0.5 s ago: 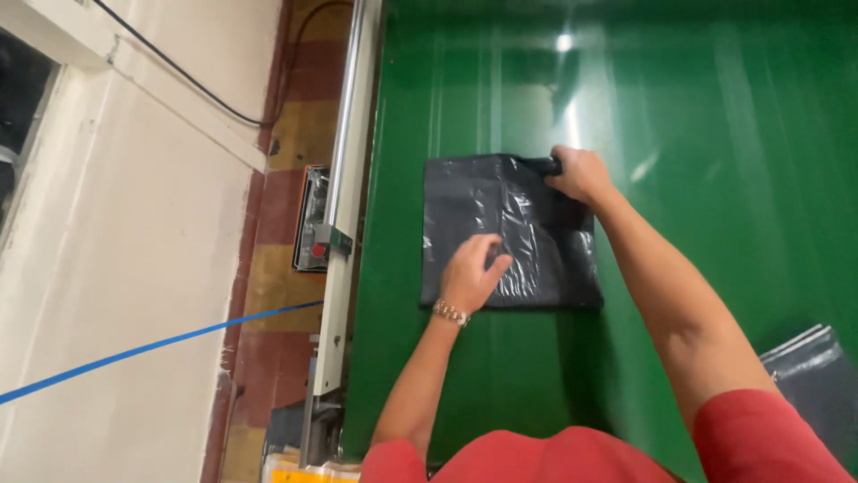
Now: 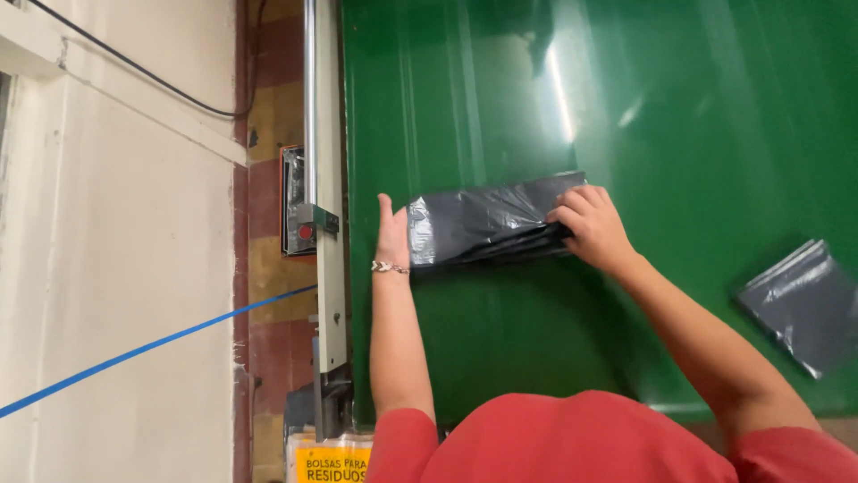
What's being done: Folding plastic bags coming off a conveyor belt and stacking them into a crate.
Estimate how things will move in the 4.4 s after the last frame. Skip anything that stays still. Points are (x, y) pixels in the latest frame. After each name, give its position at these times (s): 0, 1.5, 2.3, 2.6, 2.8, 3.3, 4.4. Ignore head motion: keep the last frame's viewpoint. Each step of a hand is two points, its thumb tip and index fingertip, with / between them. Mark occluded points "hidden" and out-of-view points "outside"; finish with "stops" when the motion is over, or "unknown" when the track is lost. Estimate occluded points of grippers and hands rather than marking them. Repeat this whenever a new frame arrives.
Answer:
black plastic bag: (496, 224) (537, 266) (848, 321) (822, 315) (822, 323) outside hidden
folded black plastic bag: (802, 307) (802, 307) hidden hidden hidden outside hidden
left hand: (385, 195)/(429, 194) (508, 257)/(486, 250) (805, 287)/(775, 276) (798, 293)/(776, 275) (803, 293)/(787, 272) outside outside
right hand: (565, 237)/(554, 219) (566, 281)/(559, 271) outside (839, 332)/outside (841, 333)/outside outside outside

